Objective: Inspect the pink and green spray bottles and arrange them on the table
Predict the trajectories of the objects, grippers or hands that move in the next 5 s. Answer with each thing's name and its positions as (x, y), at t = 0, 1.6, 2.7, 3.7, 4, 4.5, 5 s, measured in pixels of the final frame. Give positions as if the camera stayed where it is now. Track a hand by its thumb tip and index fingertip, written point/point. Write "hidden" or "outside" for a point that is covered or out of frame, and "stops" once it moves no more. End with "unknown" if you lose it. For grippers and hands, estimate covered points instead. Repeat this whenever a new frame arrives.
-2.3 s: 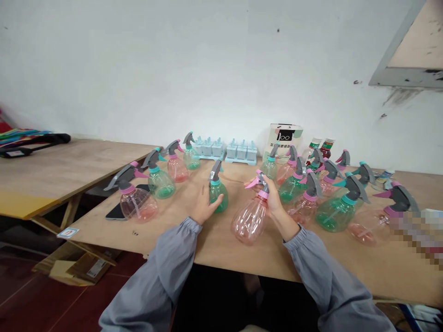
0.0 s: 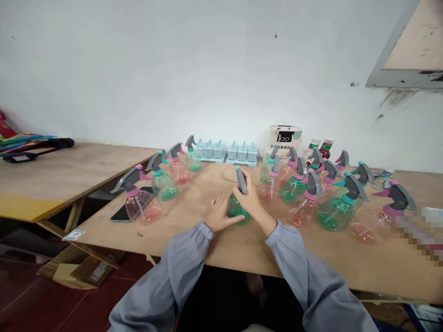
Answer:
green spray bottle: (239, 203) (247, 221) (245, 223) (271, 204) stops
pink spray bottle: (141, 201) (218, 189) (219, 189) (219, 189) (219, 188) (235, 200) (237, 206)
left hand: (241, 211)/(235, 194) (227, 188)/(219, 178) (227, 188)/(220, 179) (227, 188)/(220, 178) (222, 187)/(219, 179) (234, 204)/(226, 199) (167, 173)/(141, 169)
right hand: (234, 187)/(237, 171) (253, 194)/(249, 189) (248, 197)/(245, 194) (271, 181)/(285, 175) (271, 192)/(300, 186) (223, 187)/(231, 167) (229, 196)/(225, 178)

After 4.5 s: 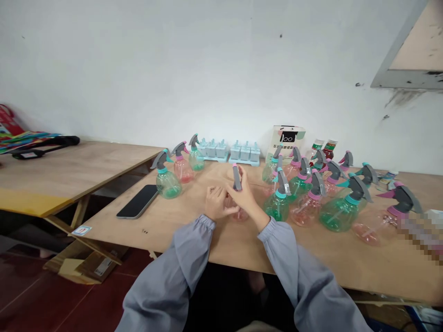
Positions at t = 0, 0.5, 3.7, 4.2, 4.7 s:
pink spray bottle: (238, 199) (241, 205) (240, 242) (246, 197) (244, 190)
green spray bottle: (167, 179) (167, 179) hidden hidden (223, 187)
left hand: (237, 203)/(229, 198) (171, 171)/(146, 168) unknown
right hand: (227, 186)/(234, 167) (233, 195)/(228, 177) (234, 205)/(226, 205) (239, 183)/(241, 177) (232, 198)/(248, 183)

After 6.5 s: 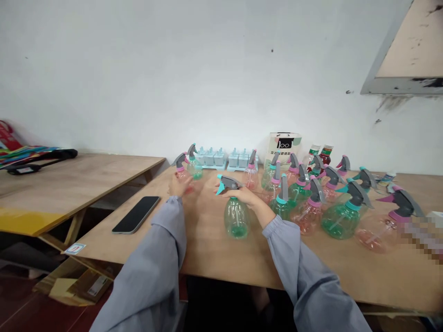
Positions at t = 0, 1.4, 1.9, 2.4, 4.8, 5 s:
green spray bottle: (236, 212) (231, 214) (229, 212) (231, 211) (249, 181) (249, 181)
pink spray bottle: (183, 177) (213, 190) (213, 189) (213, 189) (247, 218) (246, 216)
left hand: (193, 178)/(179, 174) (222, 194)/(210, 185) unknown
right hand: (219, 194)/(216, 188) (230, 183)/(225, 182) (233, 183)/(228, 182) (231, 185)/(226, 185) (242, 205)/(242, 185) (242, 205)/(241, 186)

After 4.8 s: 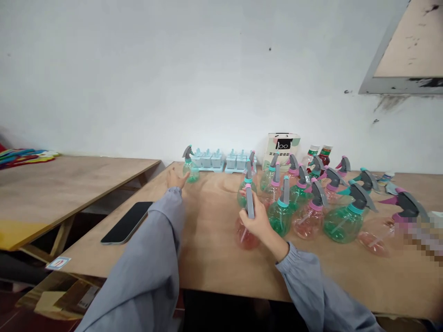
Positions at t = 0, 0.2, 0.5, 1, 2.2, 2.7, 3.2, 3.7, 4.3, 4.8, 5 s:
green spray bottle: (191, 169) (194, 170) (199, 171) (216, 213) (214, 213) (214, 212) (213, 212) (213, 211) (219, 215) (216, 217) (214, 218)
right hand: (240, 210)/(240, 189) (241, 210)/(239, 190) (240, 206)/(238, 193) (244, 203)/(239, 197) (246, 203)/(241, 204) (240, 205)/(239, 200) (242, 203)/(240, 197) (244, 198)/(246, 193) (244, 208)/(248, 202) (243, 208)/(247, 206) (243, 208)/(247, 206)

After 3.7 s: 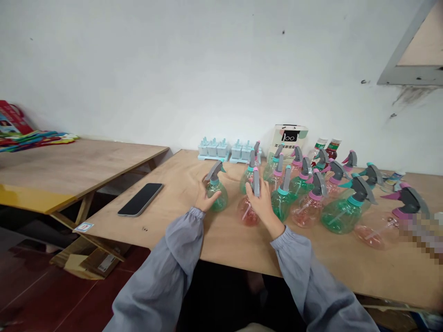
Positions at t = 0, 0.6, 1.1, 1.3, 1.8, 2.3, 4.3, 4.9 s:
pink spray bottle: (249, 205) (251, 205) (250, 204) (250, 203) (250, 204) (250, 205) (238, 200) (225, 200)
green spray bottle: (217, 192) (221, 194) (219, 196) (217, 196) (218, 199) (218, 202) (194, 155) (194, 156)
left hand: (220, 190)/(209, 175) (227, 177)/(229, 170) (212, 177)/(217, 170) (210, 176)/(213, 173) (213, 179)/(216, 170) (218, 182)/(223, 176) (197, 154)/(194, 151) (233, 186)/(232, 168)
right hand: (246, 183)/(249, 180) (246, 193)/(250, 189) (245, 193)/(249, 192) (245, 193)/(249, 192) (245, 194)/(251, 191) (245, 194)/(250, 192) (230, 215)/(242, 191) (239, 196)/(245, 183)

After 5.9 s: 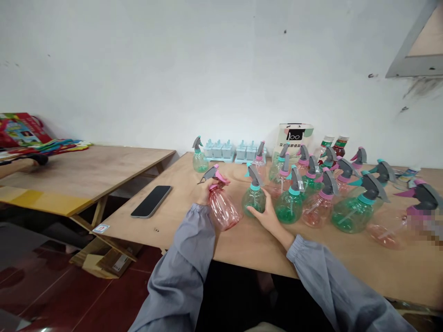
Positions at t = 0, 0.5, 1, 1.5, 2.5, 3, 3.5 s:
pink spray bottle: (222, 205) (225, 202) (226, 203) (224, 206) (185, 186) (187, 176) (188, 168)
left hand: (219, 179)/(222, 179) (220, 184)/(225, 178) (222, 174)/(226, 177) (220, 175)/(222, 180) (193, 174)/(186, 169) unknown

